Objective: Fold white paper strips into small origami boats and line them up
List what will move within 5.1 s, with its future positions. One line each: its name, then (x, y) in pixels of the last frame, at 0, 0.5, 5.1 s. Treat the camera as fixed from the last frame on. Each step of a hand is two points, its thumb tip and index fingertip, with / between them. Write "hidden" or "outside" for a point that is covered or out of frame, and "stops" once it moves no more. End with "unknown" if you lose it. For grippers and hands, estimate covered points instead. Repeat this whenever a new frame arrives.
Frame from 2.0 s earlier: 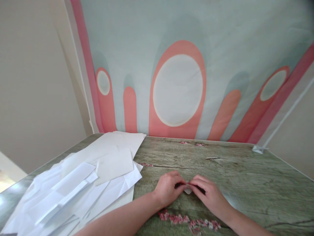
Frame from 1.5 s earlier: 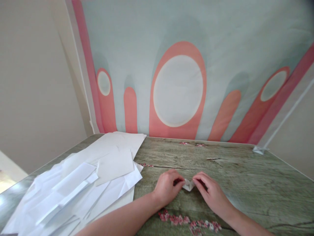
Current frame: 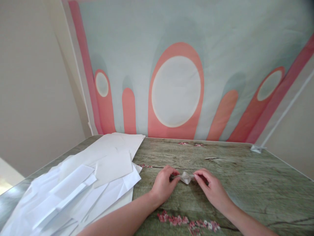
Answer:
left hand: (179, 178)/(180, 176) (178, 178)/(180, 176) (121, 179)/(122, 171)

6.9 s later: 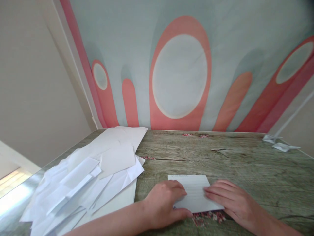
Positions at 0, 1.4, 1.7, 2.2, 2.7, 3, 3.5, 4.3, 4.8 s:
white lined paper sheet: (193, 193) (193, 186) (192, 187) (192, 186) (192, 186) (192, 186) (192, 187) (189, 172) (189, 173)
left hand: (193, 220)/(190, 199) (201, 232)/(198, 194) (199, 231)/(197, 192) unknown
right hand: (218, 204)/(205, 197) (211, 186)/(211, 192) (212, 187)/(208, 180) (211, 194)/(203, 183) (211, 199)/(202, 188) (211, 200)/(202, 191) (214, 200)/(202, 193) (209, 182)/(200, 177) (199, 188)/(193, 180)

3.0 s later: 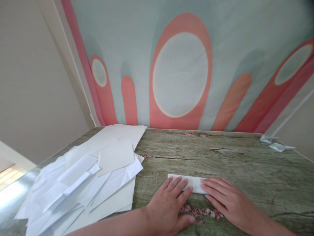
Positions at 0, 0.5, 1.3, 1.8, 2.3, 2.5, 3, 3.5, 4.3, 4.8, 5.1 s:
white lined paper sheet: (190, 184) (191, 184) (188, 170) stops
right hand: (209, 198)/(200, 188) (212, 197)/(201, 191) (207, 180)/(199, 176) (198, 186)/(192, 178) (196, 190)/(190, 178) (197, 190)/(191, 180) (209, 187)/(208, 184) (205, 185)/(200, 180) (201, 187)/(196, 179) (202, 187)/(196, 180) (203, 186)/(199, 181)

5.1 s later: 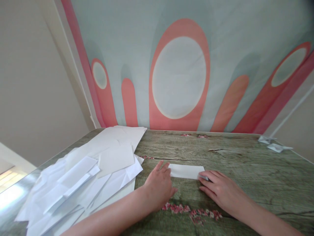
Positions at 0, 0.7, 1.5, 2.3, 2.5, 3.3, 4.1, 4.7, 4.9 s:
white lined paper sheet: (186, 172) (187, 172) (186, 171) (190, 172) (190, 173) (191, 183) (190, 181) (189, 178) (187, 173)
left hand: (178, 191)/(171, 180) (177, 191)/(170, 181) (175, 190)/(170, 179) (173, 177)/(170, 176) (172, 175)/(177, 167) (178, 184)/(182, 179) (180, 187)/(184, 181) (180, 187)/(184, 180) (182, 183)/(183, 182)
right hand: (202, 187)/(199, 182) (206, 183)/(203, 184) (208, 178)/(204, 175) (207, 178)/(201, 169) (207, 180)/(200, 174) (208, 202)/(195, 182) (209, 191)/(194, 186) (204, 191)/(195, 189) (202, 185)/(196, 184)

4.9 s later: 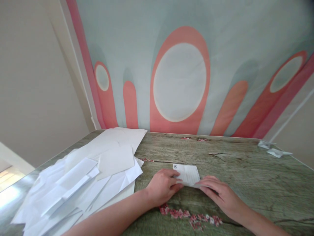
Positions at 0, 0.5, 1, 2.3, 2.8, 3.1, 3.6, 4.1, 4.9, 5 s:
left hand: (182, 187)/(183, 185) (179, 174)/(174, 184) (181, 177)/(180, 162) unknown
right hand: (202, 189)/(196, 189) (196, 171)/(202, 180) (194, 169)/(199, 175) (196, 169)/(191, 167) (195, 168)/(189, 168) (194, 170)/(189, 168) (194, 171)/(187, 167) stops

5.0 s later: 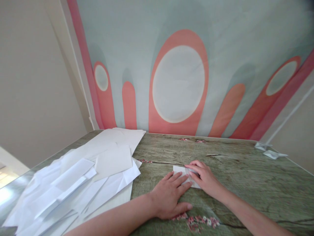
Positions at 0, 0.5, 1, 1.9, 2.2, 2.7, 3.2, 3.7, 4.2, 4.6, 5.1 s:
white lined paper sheet: (187, 177) (185, 176) (180, 171) (180, 171) (180, 171) (180, 171) (180, 171) (180, 171) (180, 172) (181, 173) (183, 173)
right hand: (191, 172)/(185, 167) (192, 171)/(186, 166) (194, 182)/(184, 183) (197, 184)/(192, 185) (200, 181)/(193, 182) (193, 183)/(185, 178) (193, 182)/(185, 178) (192, 181)/(185, 179) (194, 184)/(186, 179) (196, 182)/(189, 184) (195, 189)/(187, 189)

